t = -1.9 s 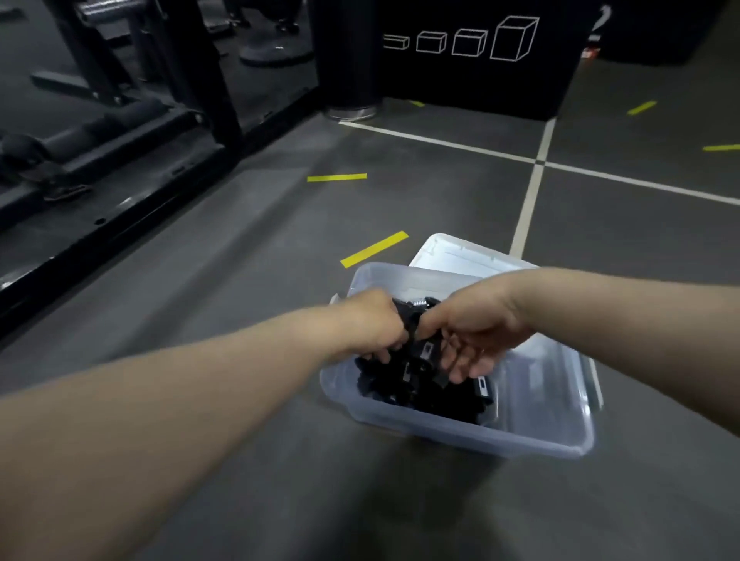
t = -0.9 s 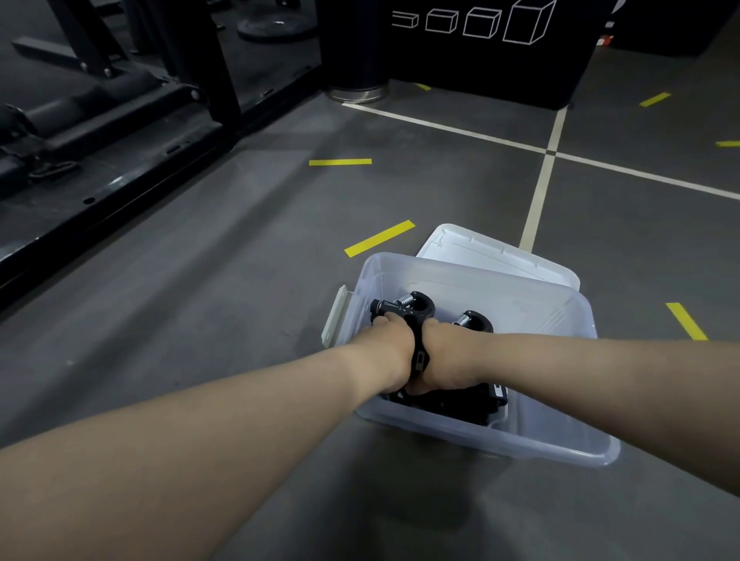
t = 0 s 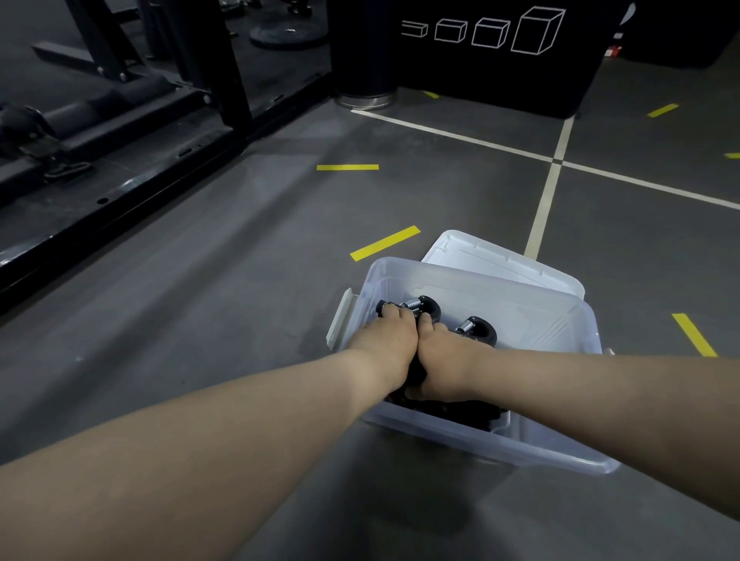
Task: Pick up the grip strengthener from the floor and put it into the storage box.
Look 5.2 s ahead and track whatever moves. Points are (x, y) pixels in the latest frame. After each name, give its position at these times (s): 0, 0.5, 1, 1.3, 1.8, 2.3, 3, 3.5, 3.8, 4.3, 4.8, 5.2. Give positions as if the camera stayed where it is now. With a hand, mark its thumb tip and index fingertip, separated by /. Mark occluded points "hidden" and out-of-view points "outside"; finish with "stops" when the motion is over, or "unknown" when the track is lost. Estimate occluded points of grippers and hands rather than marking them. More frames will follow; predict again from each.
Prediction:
black grip strengthener: (415, 330) (415, 331) (392, 350) stops
black grip strengthener: hidden hidden hidden hidden outside outside outside outside outside (224, 279) (488, 340) (480, 346)
left hand: (390, 359)/(397, 312) (391, 354)/(398, 320) (281, 291)/(291, 273) (15, 423)/(12, 412) outside outside outside outside outside (203, 295)/(217, 305) (477, 356)/(466, 353) (474, 367)/(471, 359)
right hand: (400, 394)/(422, 306) (409, 397)/(424, 307) (360, 284)/(357, 276) (201, 328)/(221, 306) outside outside outside outside outside (220, 303)/(238, 311) (503, 358)/(525, 373) (500, 359)/(510, 372)

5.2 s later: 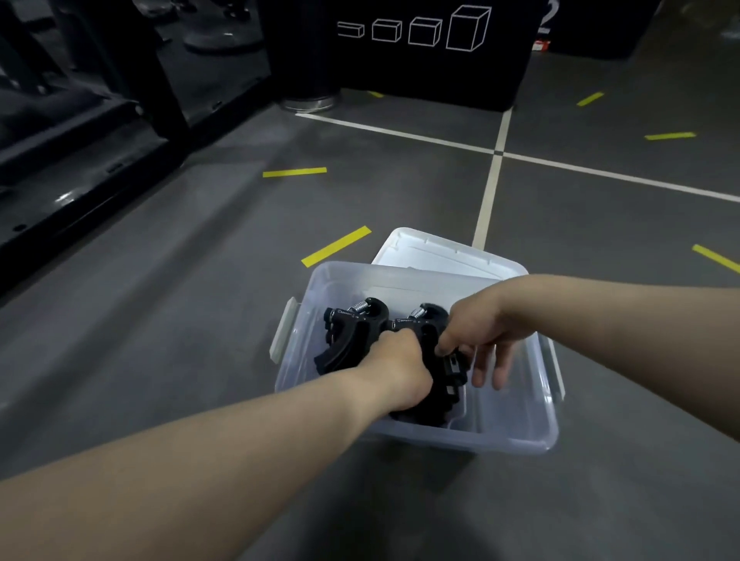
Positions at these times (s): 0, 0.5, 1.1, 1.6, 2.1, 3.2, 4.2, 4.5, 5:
black grip strengthener: (428, 341) (422, 342) (426, 361) stops
black grip strengthener: outside outside outside outside outside outside outside (26, 394) (351, 296)
left hand: (420, 364)/(418, 355) (412, 381)/(412, 361) (369, 301)/(376, 297) outside outside outside outside outside/(19, 420) (335, 295)/(330, 318)
right hand: (445, 353)/(456, 364) (443, 368)/(443, 374) (420, 280)/(419, 288) (161, 339)/(170, 321) outside outside outside (16, 416)/(54, 424) (356, 310)/(377, 331)

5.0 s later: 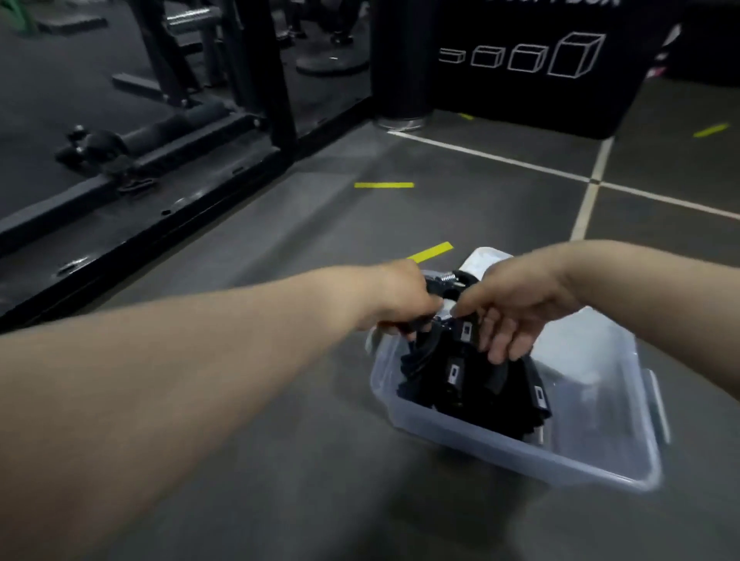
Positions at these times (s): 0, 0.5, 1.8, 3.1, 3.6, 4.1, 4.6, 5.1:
black grip strengthener: (451, 303) (449, 335) (440, 327) stops
left hand: (438, 300)/(431, 320) (430, 354)/(432, 341) (192, 433)/(186, 422) outside outside outside outside outside
right hand: (455, 316)/(473, 339) (455, 338)/(464, 354) (295, 368)/(287, 364) outside outside outside outside outside

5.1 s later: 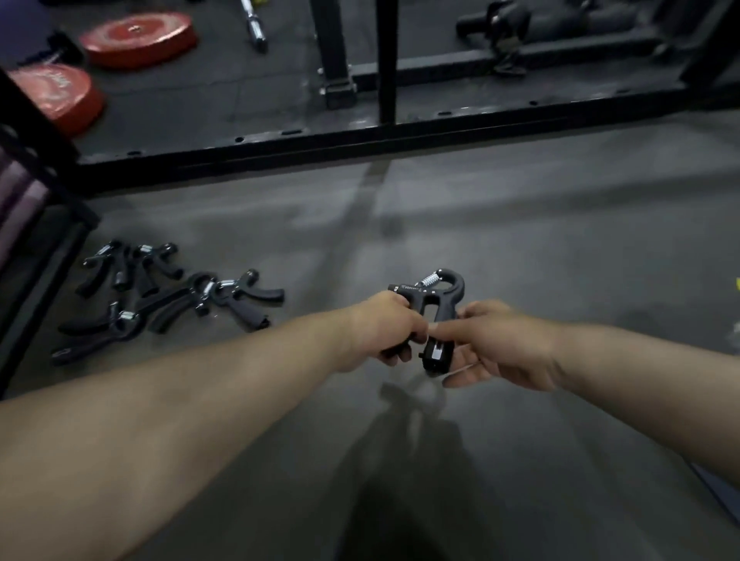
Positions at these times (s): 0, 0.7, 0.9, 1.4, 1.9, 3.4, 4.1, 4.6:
black grip strengthener: (430, 315) outside outside outside outside outside hidden hidden
left hand: (424, 326)/(423, 327) (739, 319)/outside outside outside outside outside (486, 312)/(495, 291) (239, 346)/(255, 329)
right hand: (427, 332)/(423, 341) outside outside outside outside outside outside/(702, 329) (437, 368)/(435, 356)

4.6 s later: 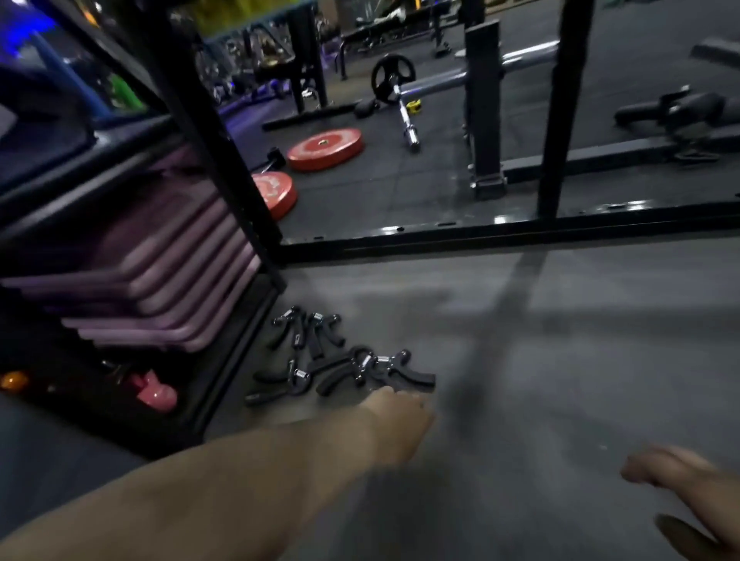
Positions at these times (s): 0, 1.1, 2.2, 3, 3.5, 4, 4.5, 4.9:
black grip strengthener: hidden (277, 476) (539, 464) outside hidden hidden hidden hidden
left hand: (409, 435)/(421, 418) (256, 479)/(259, 464) (522, 495)/(538, 491) outside outside outside outside outside
right hand: (653, 531)/(640, 508) (310, 493)/(317, 482) (536, 482)/(525, 473) outside unknown

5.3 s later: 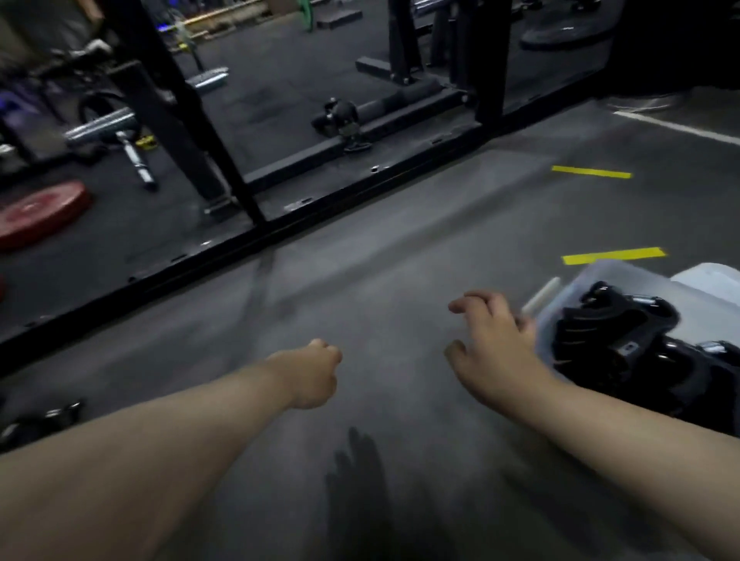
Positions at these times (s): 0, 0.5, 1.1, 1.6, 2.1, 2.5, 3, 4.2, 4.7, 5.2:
black grip strengthener: (165, 424) (165, 424) (165, 424) (165, 428) (151, 429) (149, 425) (178, 426) (298, 306) (457, 234) (720, 320)
left hand: (333, 372)/(338, 356) (135, 493)/(148, 483) (97, 480)/(108, 470) (122, 456)/(128, 451) (101, 451)/(105, 451) (128, 439)/(129, 443) (165, 440)/(143, 456) (266, 324)/(287, 318) (439, 233)/(462, 238) (701, 325)/(723, 319)
right hand: (455, 347)/(450, 309) (262, 400)/(269, 380) (112, 460)/(123, 444) (154, 449)/(163, 421) (167, 429)/(169, 414) (172, 410)/(174, 401) (166, 443)/(185, 419) (277, 336)/(280, 332) (495, 232)/(468, 250) (727, 338)/outside

